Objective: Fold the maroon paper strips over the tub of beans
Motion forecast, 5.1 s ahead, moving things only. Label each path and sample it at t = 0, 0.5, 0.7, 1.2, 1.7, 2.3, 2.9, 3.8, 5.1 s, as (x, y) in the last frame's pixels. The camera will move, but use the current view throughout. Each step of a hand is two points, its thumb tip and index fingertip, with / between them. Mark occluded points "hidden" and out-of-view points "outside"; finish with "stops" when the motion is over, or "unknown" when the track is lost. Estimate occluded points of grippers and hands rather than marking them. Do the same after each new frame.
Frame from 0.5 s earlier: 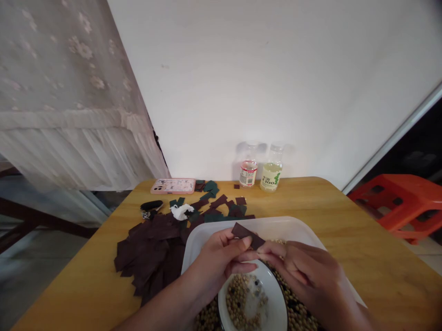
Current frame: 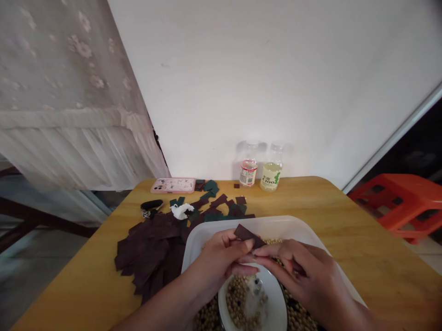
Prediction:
maroon paper strip: (250, 237) (249, 237) (250, 238) (250, 238) (248, 236) (249, 235) (249, 235) (250, 236) (259, 242)
left hand: (258, 241)/(258, 244) (257, 240)/(258, 242) (257, 241)/(260, 243) (258, 242)/(260, 244) (255, 239)/(257, 241) (254, 238)/(256, 239) (254, 237)/(255, 238) (256, 239)/(258, 240) (263, 244)/(266, 251)
right hand: (265, 257)/(284, 276) (269, 251)/(294, 283) (269, 253)/(294, 284) (267, 255)/(291, 283) (266, 255)/(287, 277) (268, 252)/(299, 279) (267, 251)/(295, 273) (269, 251)/(301, 281) (275, 250)/(309, 284)

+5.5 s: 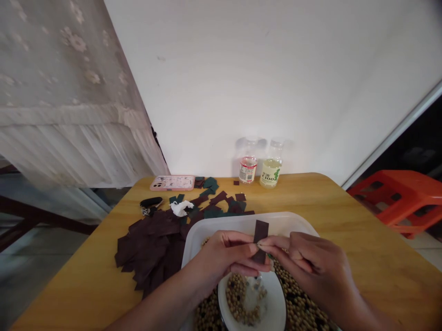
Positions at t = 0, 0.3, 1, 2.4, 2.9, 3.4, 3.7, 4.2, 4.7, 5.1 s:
maroon paper strip: (260, 242) (262, 243) (262, 245) (259, 242) (259, 242) (256, 242) (256, 241) (259, 252) (259, 250) (261, 257)
left hand: (260, 245)/(265, 249) (261, 248)/(264, 250) (260, 247)/(262, 240) (258, 245)/(257, 238) (258, 244)/(256, 238) (256, 244)/(254, 239) (254, 241)/(254, 238) (260, 251)/(259, 246) (259, 249)/(257, 245) (261, 253)/(260, 249)
right hand: (273, 245)/(310, 276) (273, 244)/(312, 276) (272, 246)/(306, 280) (274, 249)/(267, 253) (274, 250)/(269, 255) (278, 244)/(305, 280) (280, 240)/(313, 277) (269, 244)/(294, 267) (272, 242)/(299, 262) (274, 241)/(309, 272)

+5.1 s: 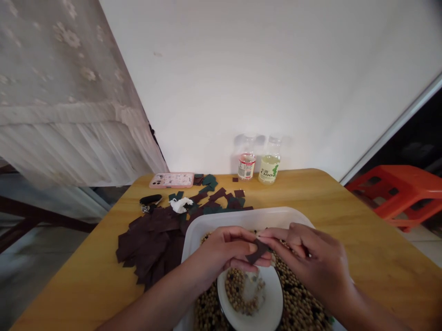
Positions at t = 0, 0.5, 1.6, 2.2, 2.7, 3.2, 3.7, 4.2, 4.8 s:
maroon paper strip: (258, 249) (251, 230) (248, 234) (225, 215) hidden hidden hidden hidden hidden
left hand: (259, 245)/(258, 241) (251, 232)/(249, 225) (241, 219)/(255, 223) (225, 208)/(233, 203) (165, 205)/(177, 196) (195, 193)/(195, 181) (224, 196)/(221, 190) (227, 188)/(225, 185) (251, 229)/(257, 236)
right hand: (271, 234)/(305, 262) (267, 257)/(303, 271) (315, 258)/(332, 269) (309, 259)/(328, 271) (305, 259)/(325, 272) (303, 259)/(321, 272) (304, 260)/(324, 275) (299, 271)/(304, 271) (290, 305)/(287, 295)

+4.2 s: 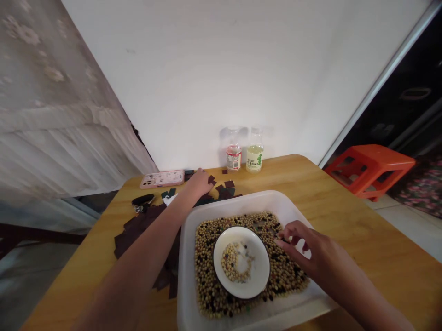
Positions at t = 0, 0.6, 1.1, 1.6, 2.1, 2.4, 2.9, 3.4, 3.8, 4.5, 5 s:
maroon paper strip with teal back: hidden (241, 214) (233, 220) (233, 219) (234, 219) stops
left hand: (217, 181)/(214, 178) (237, 211)/(243, 217) (236, 218)/(239, 217) (236, 216)/(240, 214) (232, 206)/(244, 213) (231, 202)/(245, 210) (232, 204)/(245, 213) (233, 208)/(247, 213) (234, 207)/(246, 214) (235, 209)/(246, 213) (238, 222)/(242, 214)
right hand: (280, 240)/(284, 240) (275, 269)/(273, 262) (278, 276)/(279, 281) (273, 234)/(269, 242) (260, 211)/(255, 212) (258, 205)/(257, 205) (251, 188)/(246, 189) (248, 202)/(244, 192) (255, 186)/(265, 204) (255, 186)/(267, 201) (238, 224)/(240, 223)

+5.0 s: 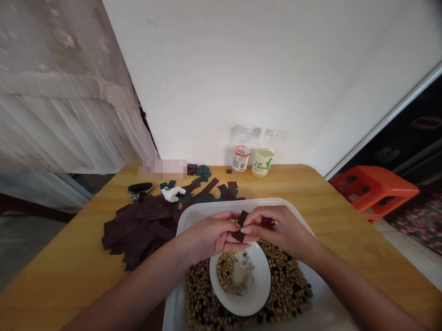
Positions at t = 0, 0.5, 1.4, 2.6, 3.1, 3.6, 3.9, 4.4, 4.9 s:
left hand: (244, 228)/(248, 220) (245, 231)/(249, 227) (246, 230)/(250, 226) (246, 225)/(254, 223) (247, 227)/(255, 225) (250, 229)/(256, 228) (247, 225)/(252, 221) (248, 226)/(256, 222) (250, 225)/(259, 226)
right hand: (244, 230)/(245, 230) (245, 223)/(246, 217) (253, 219)/(251, 211) (256, 219)/(266, 229) (254, 222)/(260, 213) (252, 222)/(254, 207) stops

